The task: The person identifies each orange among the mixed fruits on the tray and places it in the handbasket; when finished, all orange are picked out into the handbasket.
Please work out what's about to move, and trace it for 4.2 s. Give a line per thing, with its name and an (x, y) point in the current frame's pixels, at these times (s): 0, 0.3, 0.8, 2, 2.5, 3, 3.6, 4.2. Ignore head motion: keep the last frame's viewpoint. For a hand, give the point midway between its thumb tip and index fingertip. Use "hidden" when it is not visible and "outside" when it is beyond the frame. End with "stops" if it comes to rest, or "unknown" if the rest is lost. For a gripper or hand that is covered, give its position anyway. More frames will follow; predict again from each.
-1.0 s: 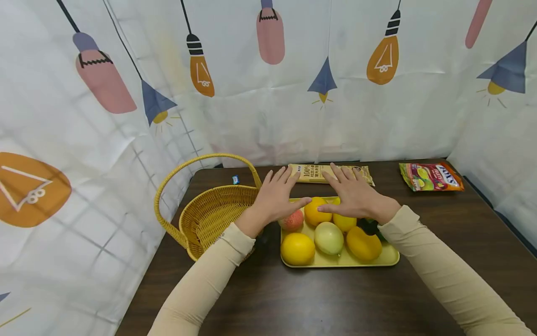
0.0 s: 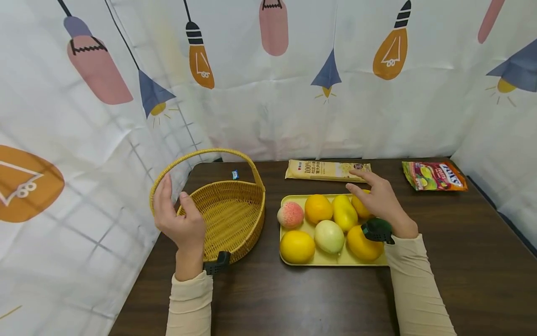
yellow wicker handbasket: (222, 220) (222, 220) (223, 218) (229, 214) stops
orange: (360, 206) (360, 206) (360, 206) (365, 203) (366, 203) (371, 194) (359, 174) (322, 187)
left hand: (167, 184) (143, 202) (169, 201) (184, 217) stops
right hand: (343, 180) (357, 179) (367, 181) (361, 196) (359, 200) (366, 190) (357, 170) (314, 183)

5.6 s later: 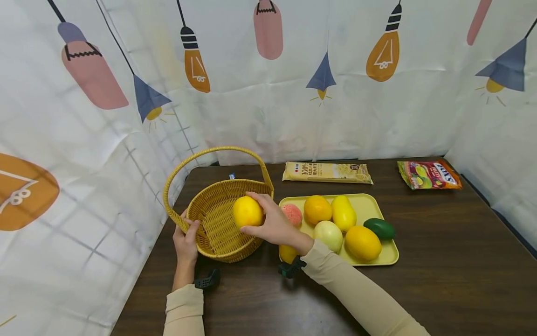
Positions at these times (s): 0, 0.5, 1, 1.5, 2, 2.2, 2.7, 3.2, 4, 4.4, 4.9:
orange: (248, 213) (240, 214) (230, 216) (223, 219) (221, 233) (221, 235) (219, 239) stops
right hand: (234, 212) (224, 213) (214, 215) (208, 220) (206, 232) (206, 236) (206, 236) (205, 230) (229, 242) (262, 242) (281, 240)

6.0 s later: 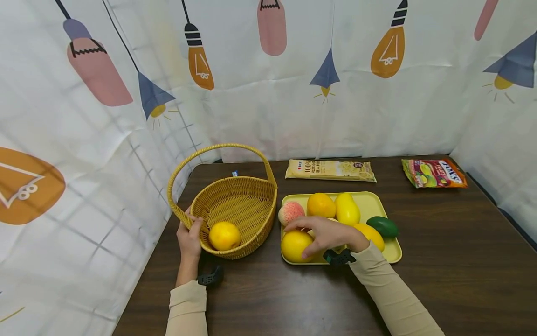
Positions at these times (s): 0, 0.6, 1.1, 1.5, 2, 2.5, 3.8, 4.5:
orange: (297, 246) (298, 247) (296, 246) (290, 228) (275, 218) (259, 210) (234, 203) (226, 199)
right hand: (286, 246) (286, 250) (284, 249) (278, 228) (264, 212) (249, 205) (224, 199) (214, 195)

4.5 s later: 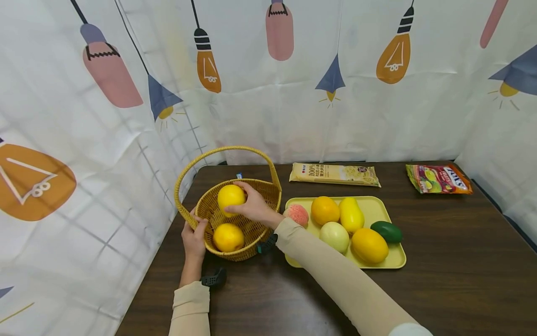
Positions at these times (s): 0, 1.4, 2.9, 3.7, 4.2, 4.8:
orange: (232, 200) (237, 210) (228, 212) (233, 212) stops
right hand: (220, 196) (226, 208) (221, 208) (239, 212) (269, 218) (303, 224)

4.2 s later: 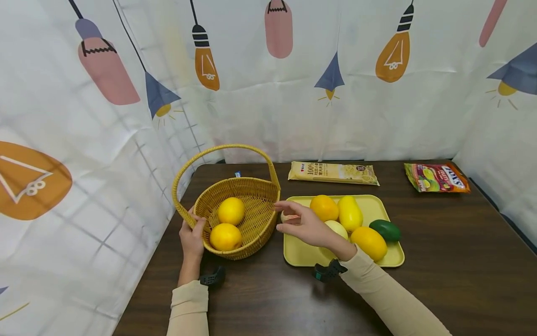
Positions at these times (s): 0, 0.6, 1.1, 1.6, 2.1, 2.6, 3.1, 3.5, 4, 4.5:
orange: (368, 244) (368, 244) (368, 244) (368, 244) (368, 244) (365, 245) (365, 246) (365, 245) (365, 240) (365, 223)
right hand: (268, 216) (301, 223) (337, 219) (354, 220) (362, 226) (361, 239) (356, 244) (355, 244) (357, 237) (358, 220)

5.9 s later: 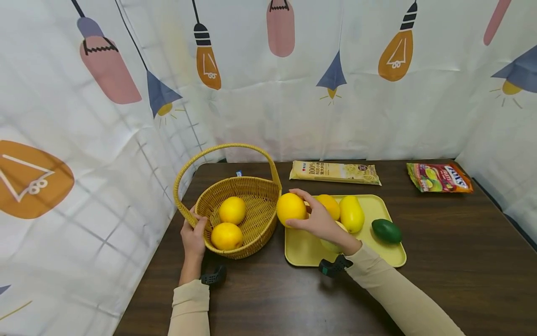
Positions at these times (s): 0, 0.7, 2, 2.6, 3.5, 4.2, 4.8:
orange: (291, 210) (281, 207) (248, 204) (245, 201) (241, 204) (241, 207) (245, 206)
right hand: (280, 206) (271, 205) (235, 201) (234, 197) (230, 200) (229, 204) (234, 200)

